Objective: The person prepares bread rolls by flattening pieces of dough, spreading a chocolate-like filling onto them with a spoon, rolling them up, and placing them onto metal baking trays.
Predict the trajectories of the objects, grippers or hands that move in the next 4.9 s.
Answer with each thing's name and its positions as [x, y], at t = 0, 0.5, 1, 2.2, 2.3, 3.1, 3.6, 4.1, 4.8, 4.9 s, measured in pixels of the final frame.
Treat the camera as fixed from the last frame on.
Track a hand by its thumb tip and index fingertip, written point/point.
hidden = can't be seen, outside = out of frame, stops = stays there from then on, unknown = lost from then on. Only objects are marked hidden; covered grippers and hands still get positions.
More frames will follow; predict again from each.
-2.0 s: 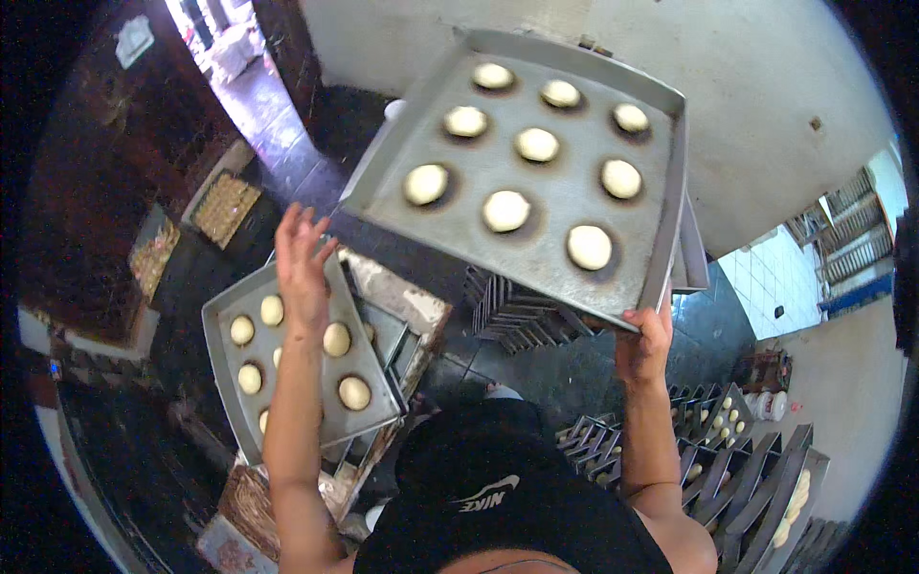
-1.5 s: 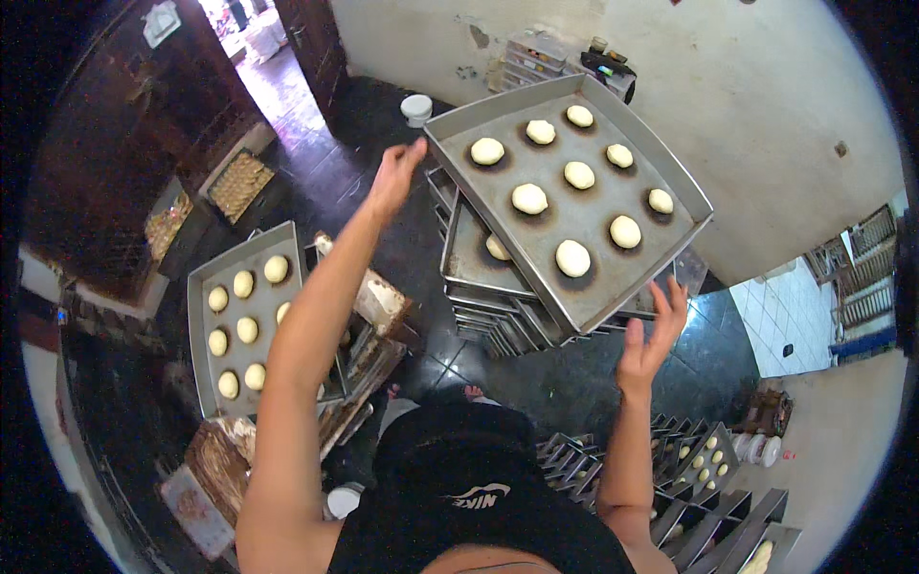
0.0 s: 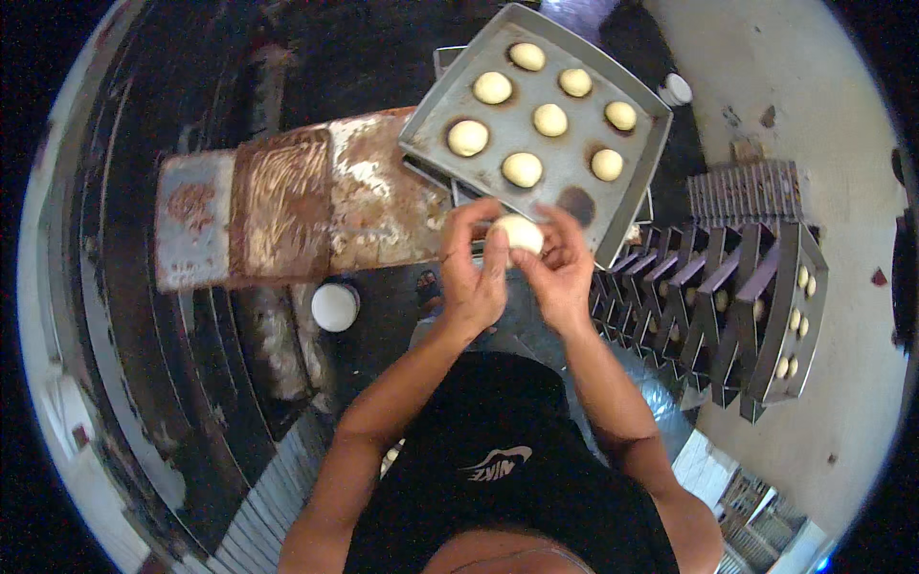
tray of chocolate filling: [283, 204] [283, 204] [283, 204] [324, 208] [335, 208] [315, 201] stops
metal spoon: hidden hidden hidden hidden hidden [324, 251] [257, 277] [297, 275] [402, 219] [402, 219]
dough ball: [515, 237] [419, 351] [309, 322] [230, 251] [206, 245] [311, 295] [257, 289] [255, 281] [331, 258] [367, 252]
left hand: [497, 226]/[497, 217] [462, 343]/[441, 316] [347, 321]/[327, 305] [262, 260]/[258, 237] [242, 248]/[232, 228] [345, 295]/[330, 280] [289, 286]/[274, 272] [290, 286]/[271, 262] [373, 271]/[355, 244] [407, 272]/[393, 239]
right hand: [518, 246]/[528, 228] [436, 332]/[442, 320] [378, 226]/[373, 220] [442, 247]/[441, 246] [422, 249]/[421, 252] [348, 246]/[337, 242] [275, 268]/[267, 264] [324, 281]/[296, 268] [388, 260]/[385, 248] [400, 282]/[396, 269]

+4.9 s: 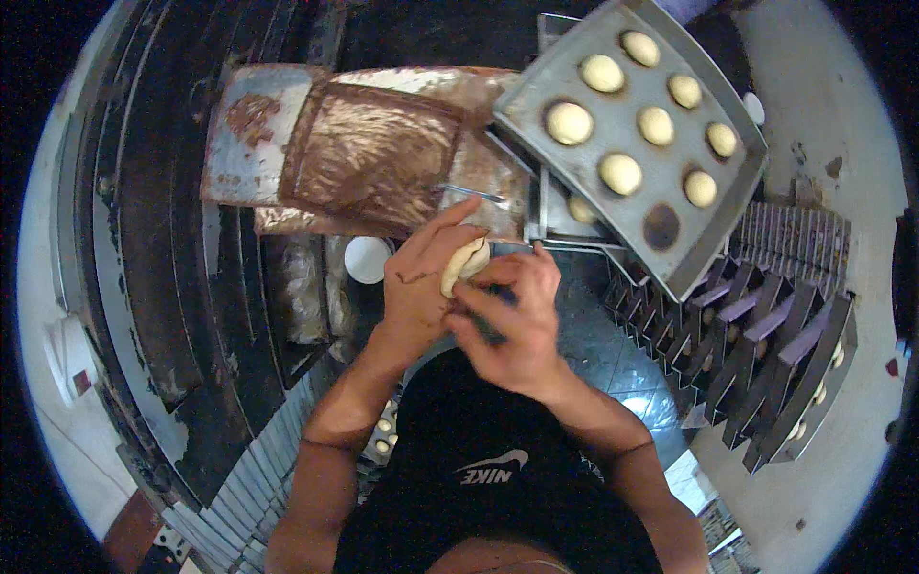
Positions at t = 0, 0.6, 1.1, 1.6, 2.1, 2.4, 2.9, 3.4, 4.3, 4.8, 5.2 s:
dough ball: [464, 265] [579, 387] [451, 498] [494, 497] [619, 518] [679, 518] [686, 500] [685, 463] hidden hidden [661, 227]
dough ball: [620, 174] [620, 174] [620, 174] [620, 174] [620, 174] [620, 174] [620, 174] [620, 174] [620, 174] [620, 174] [565, 272]
left hand: [486, 273]/[480, 235] [605, 401]/[656, 374] [474, 518]/[498, 541] [510, 535]/[521, 531] [646, 540]/[678, 501] [668, 551]/[714, 535] [686, 528]/[703, 526] [697, 481]/[737, 476] [619, 200]/[629, 175] [602, 178]/[593, 180] [568, 246]/[550, 249]
right hand: [485, 291]/[482, 276] [584, 432]/[605, 435] [449, 550]/[469, 551] [507, 564]/[530, 554] [669, 513]/[668, 478] [696, 547]/[709, 538] [712, 524]/[718, 511] [720, 476]/[717, 463] [635, 217]/[660, 188] [635, 197]/[662, 175] [579, 264]/[584, 267]

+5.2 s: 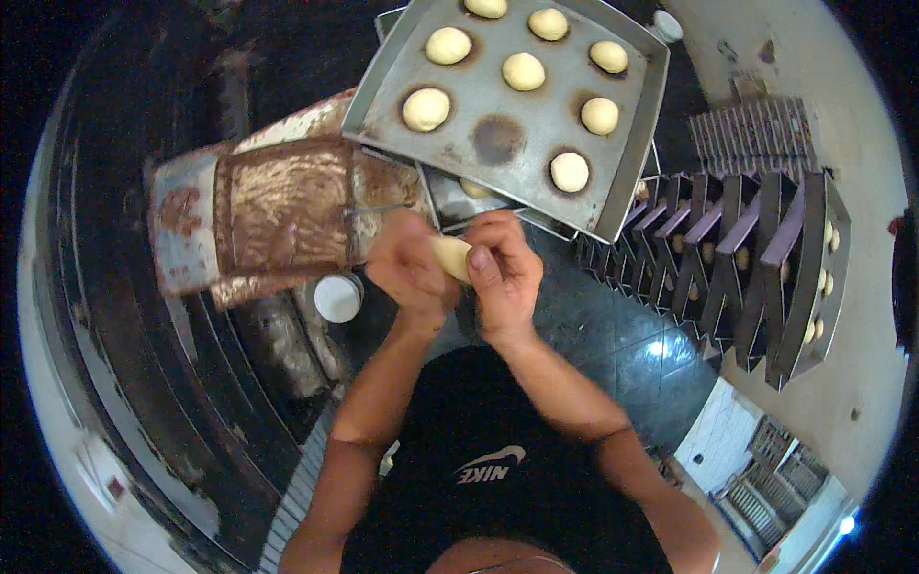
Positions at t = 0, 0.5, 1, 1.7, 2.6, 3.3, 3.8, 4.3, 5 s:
metal spoon: [370, 210] [370, 210] [327, 241] [271, 276] [383, 216] stops
dough ball: [452, 258] [390, 332] [305, 315] [298, 310] [308, 311] [496, 405] [391, 490] [527, 546] [642, 384]
left hand: [426, 234]/[430, 241] [413, 341]/[387, 318] [316, 307]/[299, 296] [305, 300]/[288, 292] [327, 311]/[295, 285] [542, 408]/[550, 349] [405, 520]/[414, 495] outside/[555, 564] [663, 405]/[670, 295]
right hand: [457, 246]/[469, 247] [388, 284]/[397, 252] [347, 239]/[331, 232] [283, 276]/[278, 272] [329, 271]/[325, 262] [501, 432]/[532, 409] [426, 521]/[422, 472] [570, 569]/[566, 553] [679, 382]/[666, 363]

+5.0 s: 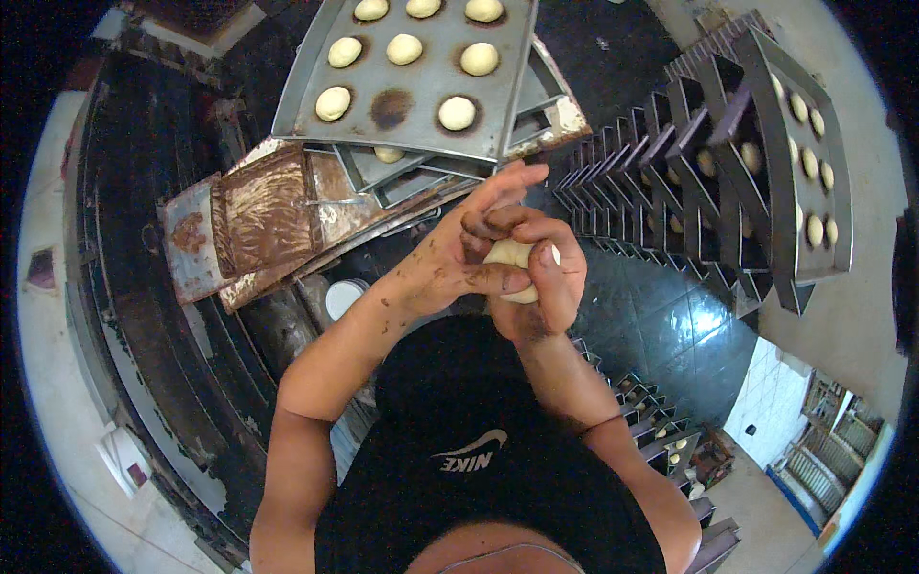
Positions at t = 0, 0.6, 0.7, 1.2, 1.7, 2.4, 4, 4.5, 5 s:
metal spoon: [336, 204] [336, 204] [336, 204] [336, 204] [336, 204] [279, 252] hidden [339, 203] [339, 203]
dough ball: [514, 270] [434, 161] [425, 149] [391, 107] stops
dough ball: [333, 103] [333, 103] [333, 103] [311, 191] [332, 286] [285, 294] [241, 284] [342, 247] [302, 365]
left hand: [536, 286]/[532, 169] [312, 172]/[309, 161] [305, 176]/[301, 165] [279, 172]/[299, 184] [346, 282]/[326, 264] [294, 287]/[281, 278] [259, 276]/[238, 262] [383, 233]/[361, 184] [334, 355]/[293, 310]
right hand: [549, 252]/[518, 231] [370, 135]/[380, 90] [364, 132]/[372, 86] [310, 182]/[322, 178] [335, 242]/[343, 219] [293, 246]/[284, 245] [314, 229]/[316, 219] [346, 247]/[343, 227] [309, 380]/[300, 374]

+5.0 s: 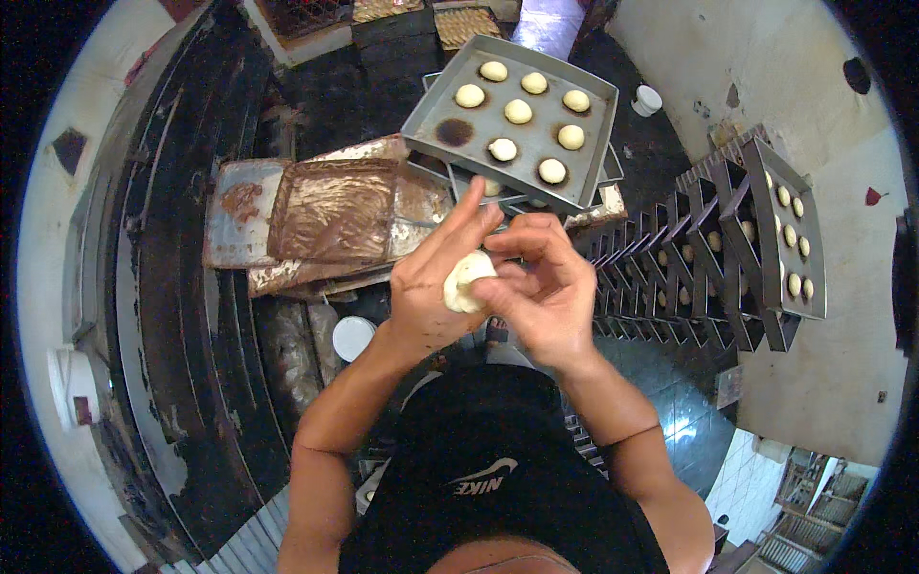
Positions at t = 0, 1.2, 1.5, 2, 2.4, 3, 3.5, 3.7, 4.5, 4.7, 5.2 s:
metal spoon: [411, 222] [411, 222] [411, 222] [411, 222] [411, 222] [392, 229] [376, 235] [369, 237] [285, 253] [276, 252] [333, 239]
dough ball: [468, 281] [641, 284] [618, 239] [504, 160] [451, 131] stops
dough ball: [470, 95] [470, 95] [470, 95] [470, 95] [467, 95] [476, 217] [376, 276] [337, 292] [311, 287] [276, 263] [305, 258]
left hand: [503, 278]/[497, 222] [652, 297]/[651, 210] [631, 241]/[610, 190] [405, 158]/[407, 158] [395, 149]/[389, 142] [485, 234]/[473, 223] [398, 272]/[371, 259] [356, 289]/[336, 278] [327, 285]/[314, 275] [298, 256]/[281, 246] [332, 259]/[310, 237]
right hand: [471, 297]/[479, 280] [666, 265]/[640, 255] [641, 224]/[615, 214] [432, 141]/[440, 119] [464, 99]/[479, 92] [483, 207]/[479, 222] [423, 227]/[422, 216] [385, 234]/[377, 230] [296, 249]/[292, 249] [290, 240]/[280, 236] [399, 231]/[399, 224]

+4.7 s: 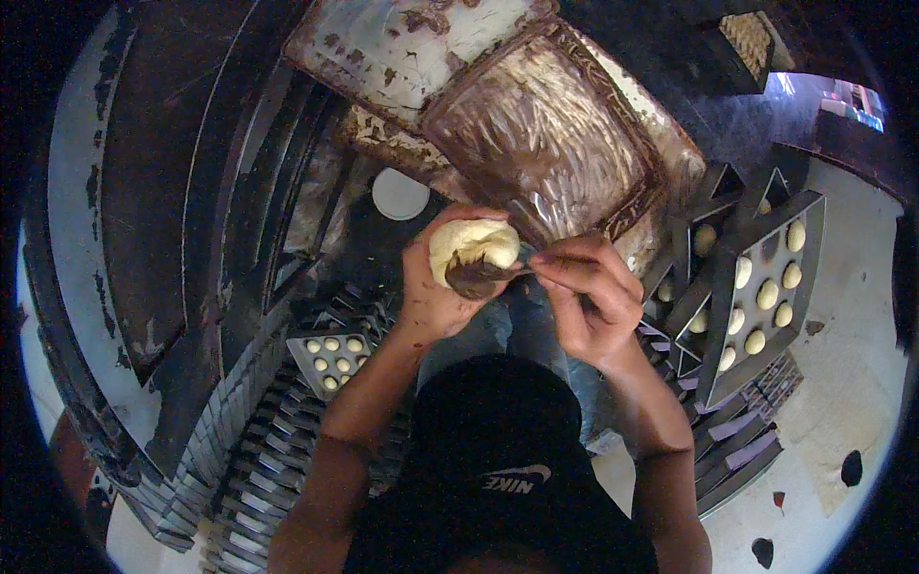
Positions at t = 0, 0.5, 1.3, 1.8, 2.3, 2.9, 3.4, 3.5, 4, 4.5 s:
metal spoon: [505, 271] [565, 257] [607, 246] [607, 246] [607, 246] [607, 246] [607, 246] hidden hidden hidden
dough ball: [472, 251] [537, 307] [677, 488] [603, 546] [605, 561] [701, 511] [737, 449] [747, 408] [777, 342] [797, 269]
dough ball: [795, 235] [795, 235] [795, 235] [795, 235] [795, 235] [795, 235] [795, 235] [795, 235] [795, 235] [778, 298]
left hand: [516, 268]/[496, 218] [559, 322]/[566, 279] [678, 468]/[710, 458] [618, 532]/[641, 530] outside/[645, 551] [685, 515]/[698, 513] [743, 433]/[758, 381] [751, 386]/[765, 339] [742, 317]/[755, 300] [784, 317]/[776, 302]
right hand: [542, 270]/[536, 257] [609, 273]/[615, 265] [681, 489]/[702, 483] [596, 549]/[612, 551] [629, 555]/[632, 527] [715, 507]/[718, 499] [749, 439]/[748, 429] [760, 396]/[757, 386] [758, 219]/[777, 204] [788, 301]/[786, 294]

